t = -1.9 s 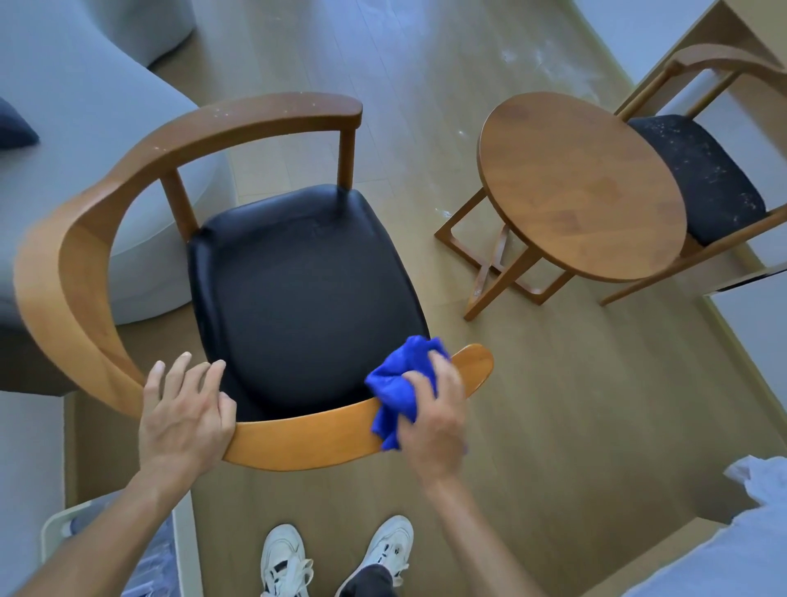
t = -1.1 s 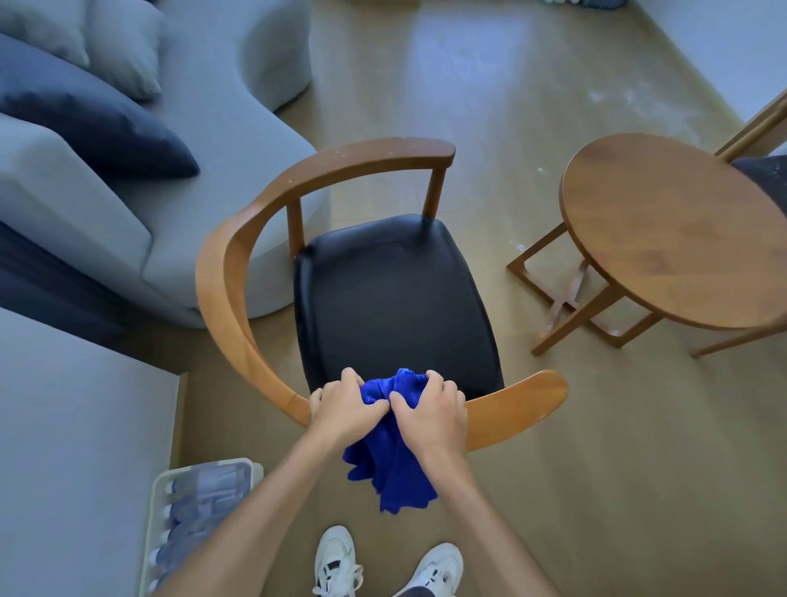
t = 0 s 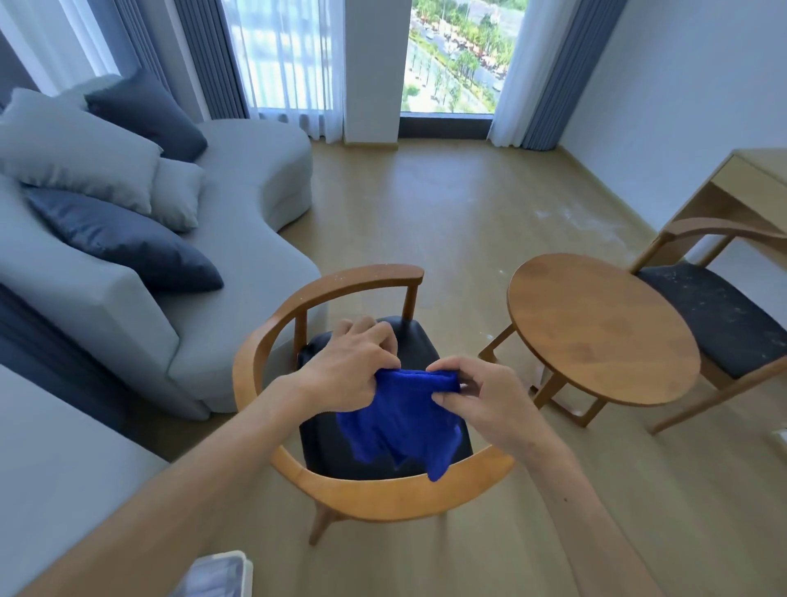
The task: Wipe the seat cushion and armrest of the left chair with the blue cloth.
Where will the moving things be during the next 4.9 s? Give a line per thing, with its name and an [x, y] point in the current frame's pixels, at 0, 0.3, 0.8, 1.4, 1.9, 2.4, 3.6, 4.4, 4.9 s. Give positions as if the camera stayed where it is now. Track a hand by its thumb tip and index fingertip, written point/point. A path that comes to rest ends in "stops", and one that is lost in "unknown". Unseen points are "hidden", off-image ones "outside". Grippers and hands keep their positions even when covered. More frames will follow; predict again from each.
blue cloth: [403, 418] [406, 385] [421, 403] [378, 499] [369, 491] [429, 489] [338, 486] [262, 422] [258, 398]
left hand: [382, 374]/[399, 380] [394, 350]/[413, 360] [400, 349]/[423, 331] [383, 476]/[362, 458] [396, 501]/[378, 472] [455, 499]/[441, 465] [364, 490]/[353, 469] [281, 429]/[275, 415] [268, 397]/[269, 386]
right hand: [433, 391]/[425, 370] [433, 370]/[430, 355] [435, 360]/[443, 342] [426, 432]/[429, 428] [447, 457]/[444, 463] [478, 446]/[476, 455] [435, 458]/[438, 466] [318, 459]/[326, 464] [286, 455]/[294, 460]

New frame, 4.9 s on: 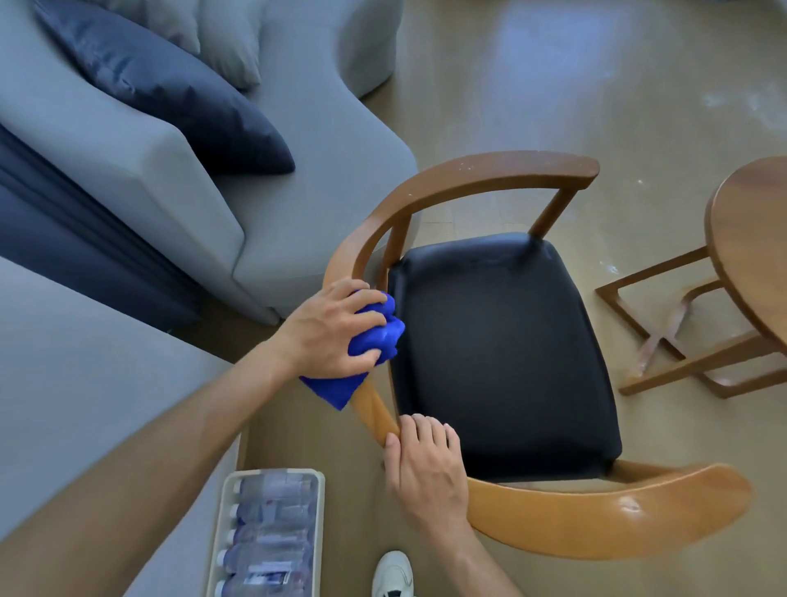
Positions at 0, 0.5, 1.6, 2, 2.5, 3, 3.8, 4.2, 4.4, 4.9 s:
blue cloth: [359, 347] [372, 364] [359, 305] [357, 268] [360, 258] [355, 262] [407, 194] [550, 161] [565, 159] [565, 160]
left hand: [374, 350]/[373, 330] [392, 365]/[384, 343] [354, 274]/[341, 253] [346, 224]/[334, 224] [352, 265]/[320, 247] [313, 279]/[325, 257] [339, 239]/[312, 248] [383, 218]/[362, 199] [394, 219]/[366, 195] [378, 251]/[356, 230]
right hand: [396, 433]/[403, 437] [397, 439]/[403, 441] [394, 443]/[399, 445] [397, 411]/[396, 441] [418, 362]/[411, 337] [309, 243]/[314, 229] [393, 210]/[386, 193] [529, 157]/[536, 143] [541, 151]/[550, 139] [545, 162]/[545, 143]

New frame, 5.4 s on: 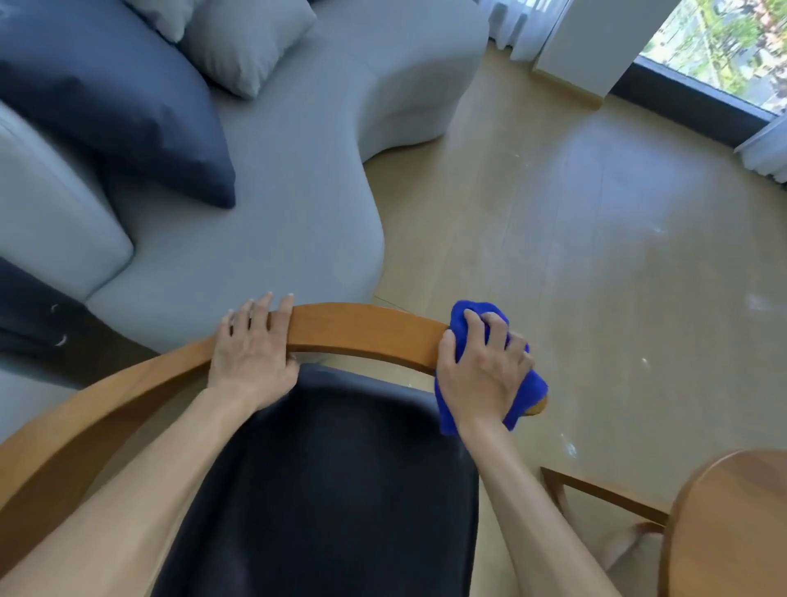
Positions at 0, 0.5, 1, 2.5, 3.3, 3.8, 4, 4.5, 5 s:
blue cloth: [484, 367] [499, 373] [365, 328] [368, 332] [279, 332] [223, 334] [187, 366] [320, 326] [185, 461]
left hand: [294, 351]/[284, 290] [298, 355]/[283, 297] [303, 358]/[284, 296] [212, 381]/[207, 306] [138, 403]/[131, 351] [115, 424]/[102, 360] [104, 426]/[85, 362] [109, 426]/[99, 364] [116, 411]/[99, 361]
right hand: [457, 336]/[472, 320] [479, 361]/[498, 336] [331, 323]/[347, 292] [340, 342]/[352, 304] [252, 350]/[257, 310] [182, 347]/[200, 314] [159, 371]/[167, 335] [272, 325]/[301, 288] [203, 416]/[191, 366]

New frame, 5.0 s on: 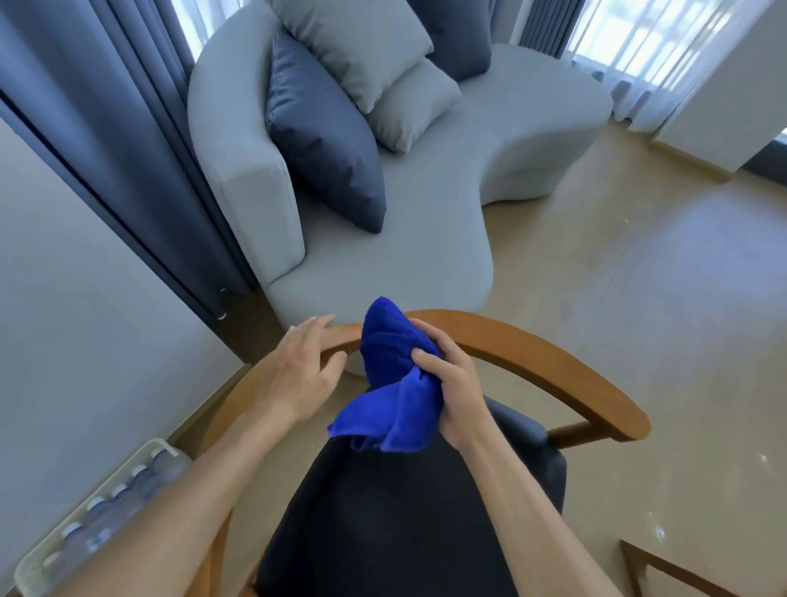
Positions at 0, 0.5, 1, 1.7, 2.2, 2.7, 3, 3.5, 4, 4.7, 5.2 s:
blue cloth: [393, 384] [536, 414] [582, 357] [504, 482] [469, 482] [471, 461] [468, 457] [442, 559] [507, 441] [553, 465] outside
left hand: [340, 349]/[333, 316] [539, 371]/[513, 320] [532, 353]/[510, 304] [447, 458]/[454, 440] [420, 495]/[431, 473] [443, 439]/[439, 427] [438, 436]/[437, 427] [384, 450]/[375, 412] [387, 446]/[378, 408] [403, 470]/[397, 429] [422, 476]/[408, 430]
right hand: [410, 357]/[405, 325] [576, 399]/[548, 353] [677, 413]/[669, 369] [565, 491]/[538, 461] [514, 524]/[497, 502] [485, 482]/[472, 451] [449, 489]/[452, 440] [463, 572]/[437, 540] [507, 459]/[524, 433] [567, 485]/[570, 450] outside/[486, 577]

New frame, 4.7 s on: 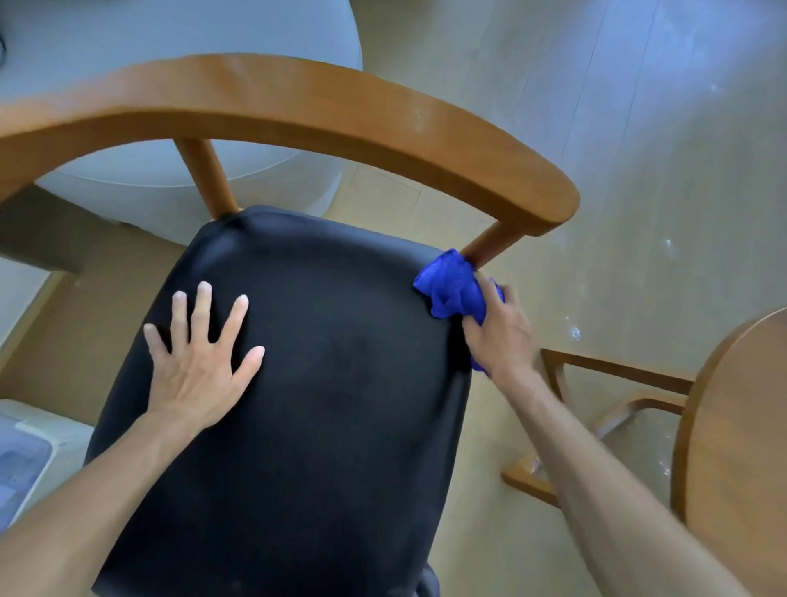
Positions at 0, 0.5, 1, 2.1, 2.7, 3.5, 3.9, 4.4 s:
blue cloth: [457, 295] [376, 471] [321, 523] [312, 510] outside outside [350, 374] outside
left hand: [256, 354]/[238, 303] [277, 356]/[251, 300] [278, 359]/[253, 302] [219, 390]/[213, 332] [197, 401]/[198, 347] [184, 428]/[189, 373] [169, 473]/[172, 409] [164, 497]/[194, 406]
right hand: [475, 313]/[476, 271] [405, 464]/[380, 447] [356, 556]/[322, 508] [342, 505]/[312, 486] outside outside [369, 402]/[362, 354] outside

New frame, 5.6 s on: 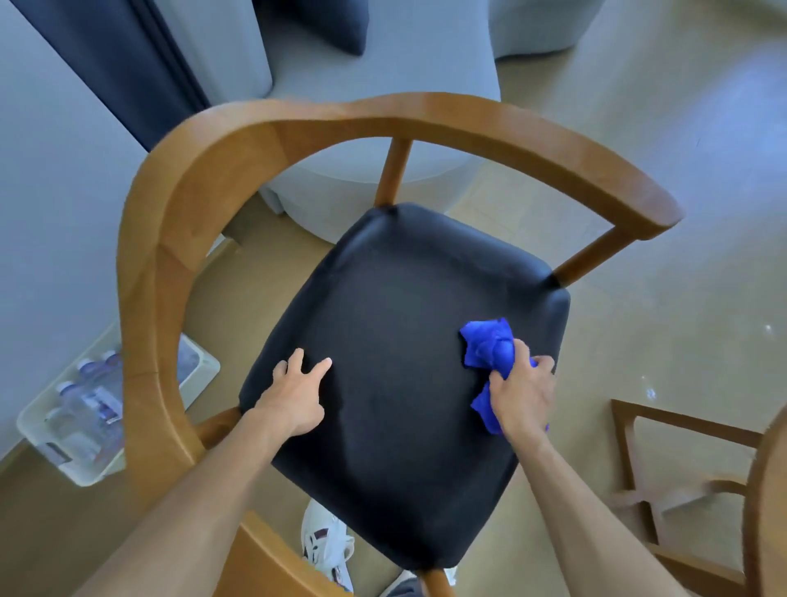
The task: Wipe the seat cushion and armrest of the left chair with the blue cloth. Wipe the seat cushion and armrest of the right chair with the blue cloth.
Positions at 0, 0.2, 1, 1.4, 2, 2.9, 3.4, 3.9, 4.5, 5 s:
blue cloth: [497, 367] [486, 452] hidden hidden hidden hidden hidden hidden hidden hidden
left hand: [299, 400]/[326, 352] [344, 407]/[344, 368] unknown
right hand: [500, 373]/[512, 348] [484, 447]/[479, 417] unknown

